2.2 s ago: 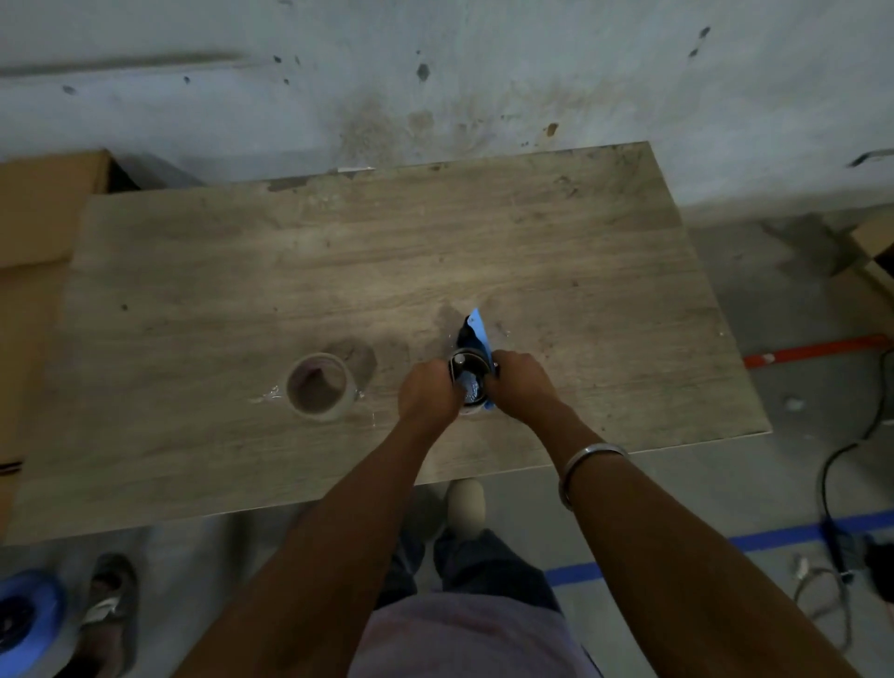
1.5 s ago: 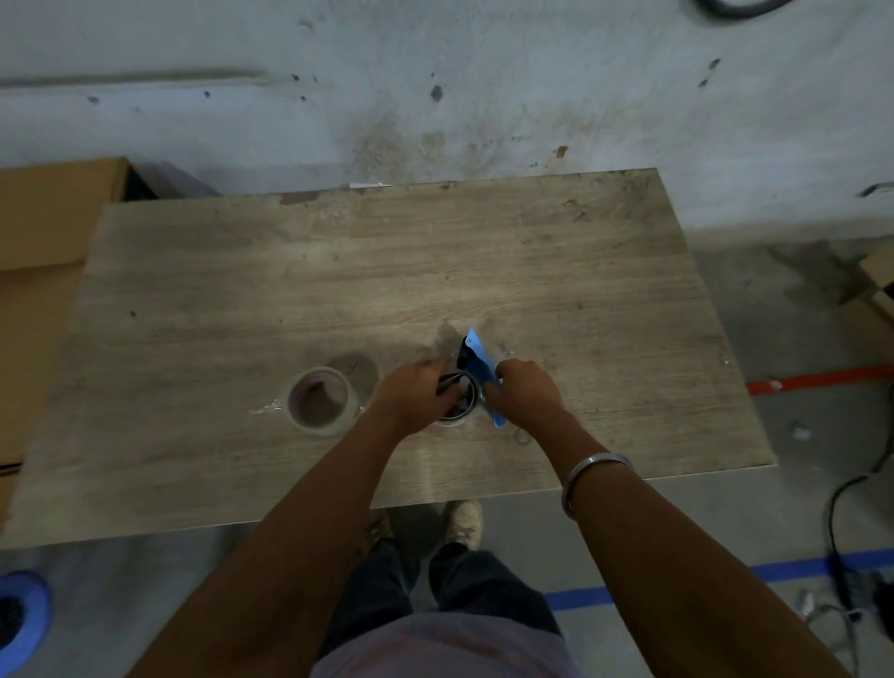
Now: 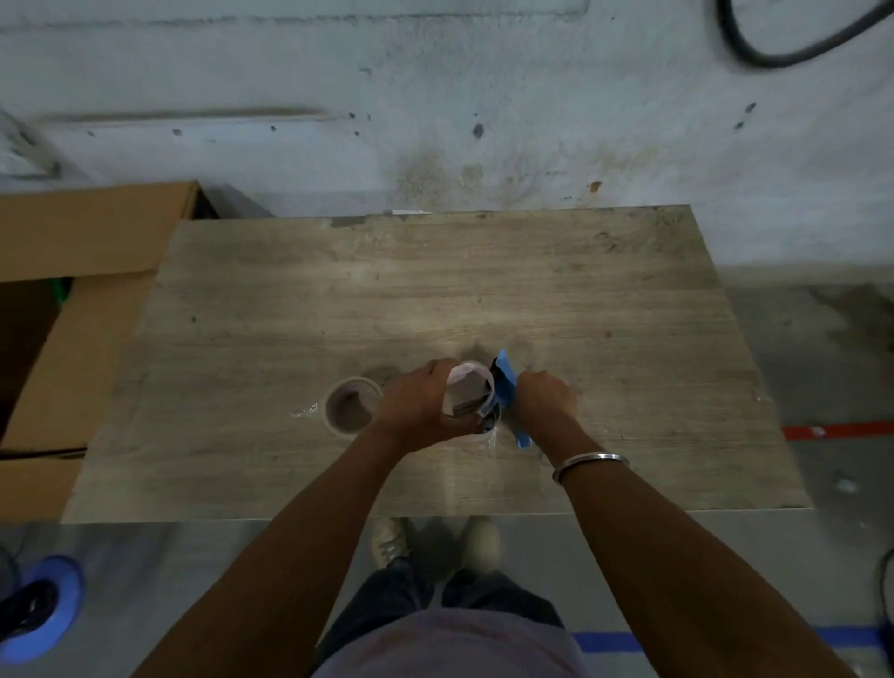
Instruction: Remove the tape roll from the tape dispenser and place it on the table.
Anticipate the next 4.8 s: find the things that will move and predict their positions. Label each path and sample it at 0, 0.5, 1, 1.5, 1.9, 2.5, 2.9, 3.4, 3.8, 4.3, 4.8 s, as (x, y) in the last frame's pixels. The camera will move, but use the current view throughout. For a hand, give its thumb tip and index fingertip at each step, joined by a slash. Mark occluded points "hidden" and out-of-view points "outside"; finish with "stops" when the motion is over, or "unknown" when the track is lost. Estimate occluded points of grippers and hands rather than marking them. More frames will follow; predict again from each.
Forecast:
blue tape dispenser: (501, 396) (489, 380) stops
thin white and blue tape roll: (469, 387) (432, 352) (340, 335) (246, 327) (185, 336) (153, 350) stops
left hand: (483, 415)/(463, 368) (450, 374)/(419, 331) (312, 341)/(266, 308) (200, 363)/(138, 334) (145, 376)/(83, 358) (124, 378)/(62, 369) (130, 376)/(67, 369) (141, 369)/(83, 360) (210, 365)/(156, 344) (356, 369)/(319, 321) (464, 394)/(434, 334)
right hand: (519, 396)/(527, 394) (446, 311)/(457, 342) (353, 316)/(362, 336) (262, 306)/(269, 331) (197, 315)/(205, 335) (160, 329)/(172, 345) (142, 336)/(158, 296) (155, 332)/(172, 291) (212, 323)/(233, 281) (380, 329)/(405, 288) (496, 356)/(524, 321)

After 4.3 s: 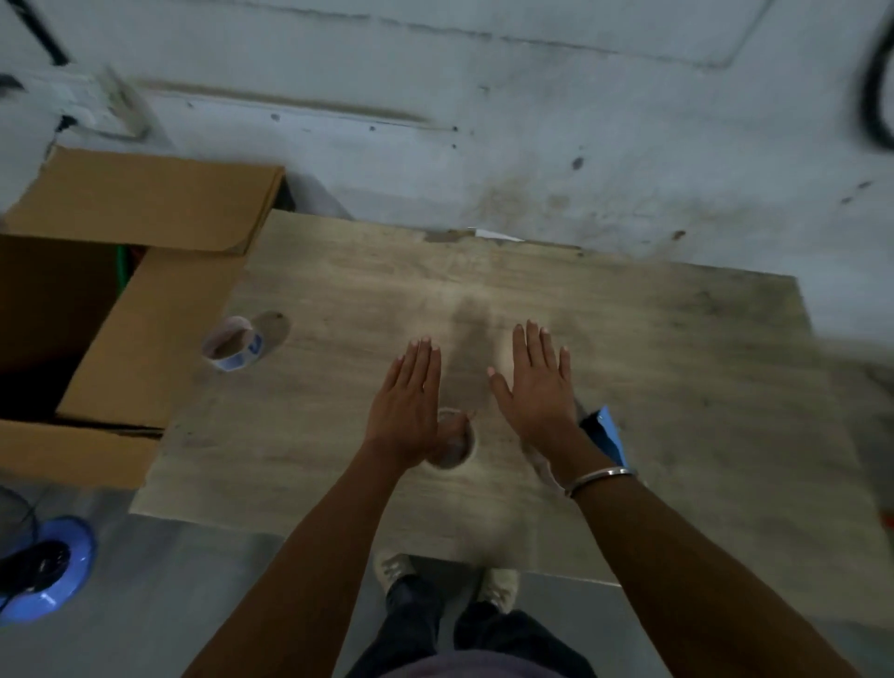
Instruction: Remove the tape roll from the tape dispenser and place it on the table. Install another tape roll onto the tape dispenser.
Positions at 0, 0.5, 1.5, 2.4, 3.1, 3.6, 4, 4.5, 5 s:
blue tape dispenser: (602, 436) (602, 436) (594, 462) (590, 475) (592, 484) (592, 479) (597, 484) (611, 489) (609, 489)
full clear tape roll: (451, 439) (451, 439) (451, 439) (451, 439) (446, 446) (490, 431) (567, 449) (588, 468) (570, 469)
left hand: (471, 410)/(431, 348) (585, 458)/(553, 385) (568, 453)/(555, 441) (569, 455)/(569, 459) (483, 473)/(475, 450) (501, 470)/(490, 444) (575, 488)/(569, 456) (594, 500)/(604, 469) (562, 479)/(548, 443)
right hand: (494, 369)/(523, 328) (614, 419)/(645, 385) (604, 445)/(613, 420) (604, 442)/(607, 430) (615, 483)/(624, 459) (616, 477)/(624, 453) (622, 479)/(620, 460) (625, 480)/(613, 463) (593, 481)/(619, 458)

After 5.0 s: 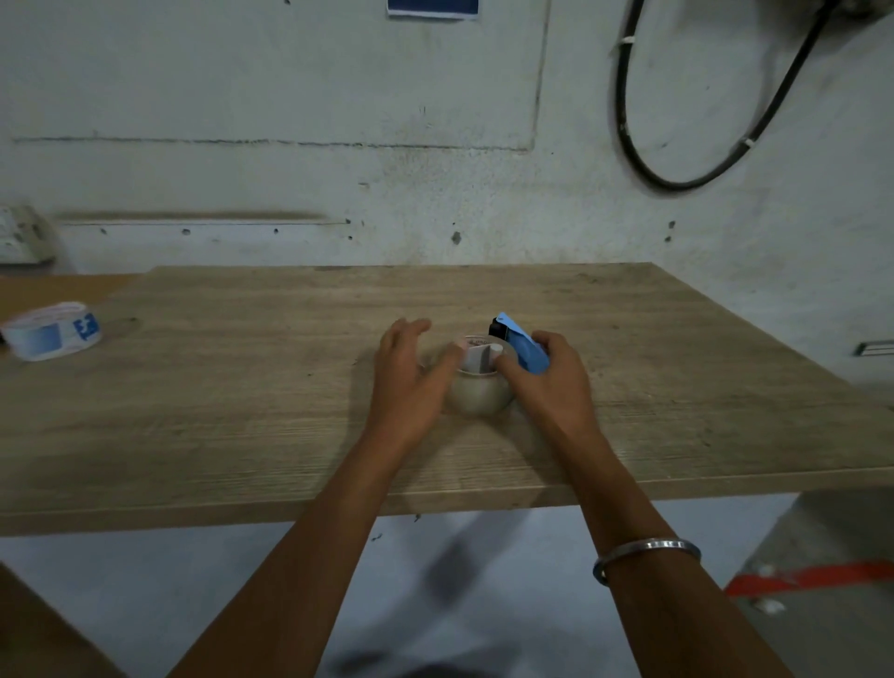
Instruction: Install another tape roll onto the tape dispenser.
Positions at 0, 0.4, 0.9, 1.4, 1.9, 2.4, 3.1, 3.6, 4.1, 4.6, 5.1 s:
blue tape dispenser: (515, 347) (509, 342) (503, 349) (501, 349) (499, 350) (493, 338) (493, 329) (484, 321) (464, 379) (459, 383) (443, 375)
full clear tape roll: (478, 375) (473, 374) (461, 363) (462, 365) (457, 364) (468, 356) (474, 358) (477, 353) stops
left hand: (456, 344)/(434, 321) (420, 348)/(434, 360) (410, 345)/(428, 357) (409, 354)/(427, 356) (406, 352)/(423, 364) (432, 358)/(440, 366) (418, 347)/(431, 358) (438, 366)/(429, 378) (462, 336)/(438, 319) (469, 295)/(465, 311) (437, 315)/(424, 340)
right hand: (498, 352)/(524, 336) (515, 343)/(519, 341) (526, 341)/(507, 338) (539, 339)/(515, 351) (527, 347)/(514, 374) (514, 340)/(496, 367) (498, 346)/(514, 331) (474, 365)/(483, 355) (501, 327)/(484, 342) (482, 336)/(486, 338) (463, 341)/(489, 310)

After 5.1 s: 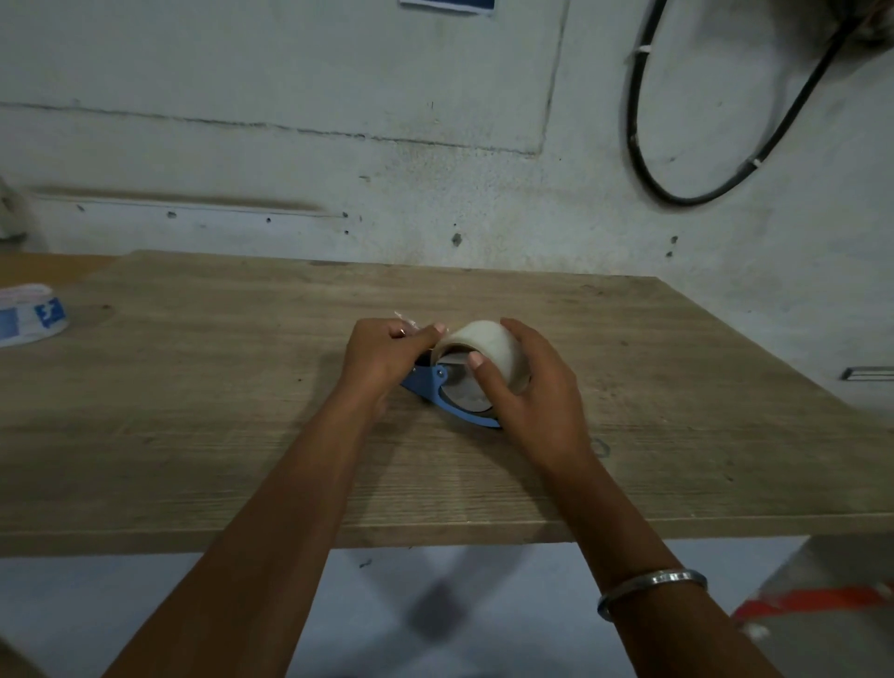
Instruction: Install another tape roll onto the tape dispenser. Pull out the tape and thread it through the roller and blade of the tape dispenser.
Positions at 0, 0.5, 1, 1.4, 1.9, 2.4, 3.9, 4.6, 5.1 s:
blue tape dispenser: (450, 390) (453, 393) (460, 390) (460, 389) (457, 387) (457, 390) (471, 392) (473, 392) (486, 405)
full clear tape roll: (479, 362) (482, 366) (494, 361) (492, 361) (490, 363) (487, 366) (489, 385) (500, 387) (517, 382)
left hand: (444, 323)/(429, 349) (434, 326)/(423, 355) (438, 329)/(421, 358) (437, 337)/(417, 365) (448, 339)/(427, 362) (443, 346)/(422, 363) (425, 354)/(408, 365) (409, 358)/(397, 359) (406, 326)/(401, 339)
right hand: (474, 354)/(502, 321) (482, 355)/(503, 330) (513, 358)/(514, 314) (495, 367)/(514, 321) (485, 348)/(497, 315) (470, 331)/(488, 313) (449, 336)/(447, 337) (495, 345)/(480, 338) (476, 359)/(499, 317)

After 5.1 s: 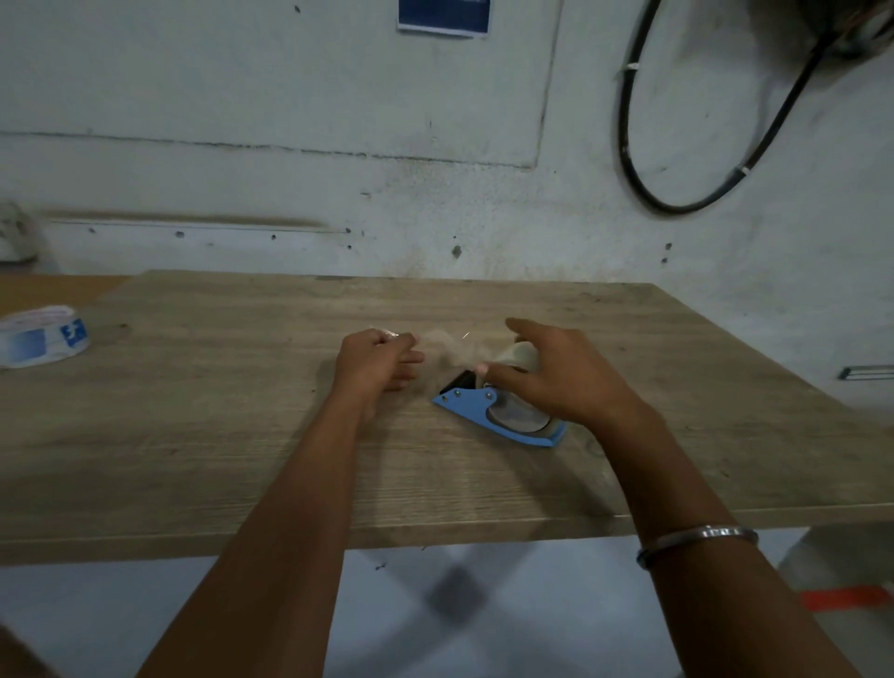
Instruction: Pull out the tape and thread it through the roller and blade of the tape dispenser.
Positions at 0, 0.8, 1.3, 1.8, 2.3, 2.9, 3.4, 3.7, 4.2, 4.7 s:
blue tape dispenser: (492, 410) (498, 406) (509, 405) (498, 407) (500, 407) (502, 403) (515, 403) (510, 404) (517, 403) (516, 398)
full clear tape roll: (521, 387) (551, 393) (558, 412) (553, 417) (550, 422) (548, 423) (565, 417) stops
left hand: (414, 336)/(409, 349) (442, 327)/(460, 355) (452, 308)/(469, 335) (465, 313)/(472, 339) (472, 316)/(471, 342) (473, 314)/(474, 339) (466, 308)/(484, 337) (487, 340)/(480, 343) (489, 339)/(486, 339) (490, 336)/(492, 341)
right hand: (481, 366)/(502, 326) (547, 399)/(547, 347) (494, 348)/(509, 349) (502, 357)/(514, 357) (512, 361)/(517, 358) (516, 363)/(519, 362) (521, 360)/(514, 360) (513, 364)/(512, 360) (521, 362)/(513, 350) (522, 354)/(515, 348)

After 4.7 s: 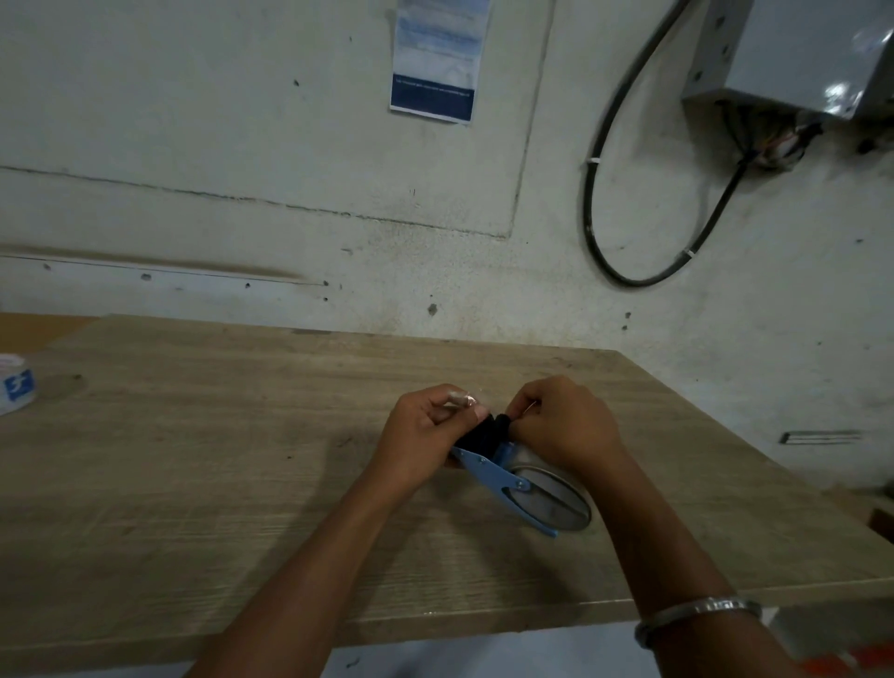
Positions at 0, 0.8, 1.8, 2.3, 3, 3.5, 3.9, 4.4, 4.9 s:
blue tape dispenser: (506, 471) (508, 485) (501, 493) (508, 490) (516, 490) (516, 476) stops
full clear tape roll: (549, 489) (555, 496) (546, 491) (552, 496) (560, 504) (558, 491) stops
left hand: (481, 407)/(482, 412) (460, 417)/(462, 433) (459, 412)/(448, 418) (465, 414)/(458, 402) (470, 414)/(465, 403) (482, 410)/(482, 415) stops
right hand: (510, 425)/(504, 420) (505, 445)/(495, 423) (501, 428)/(503, 427) (505, 428)/(491, 423) (517, 439)/(501, 436) (522, 428)/(519, 423) (515, 415)/(505, 427) (506, 418)/(516, 414) (509, 426)/(521, 418)

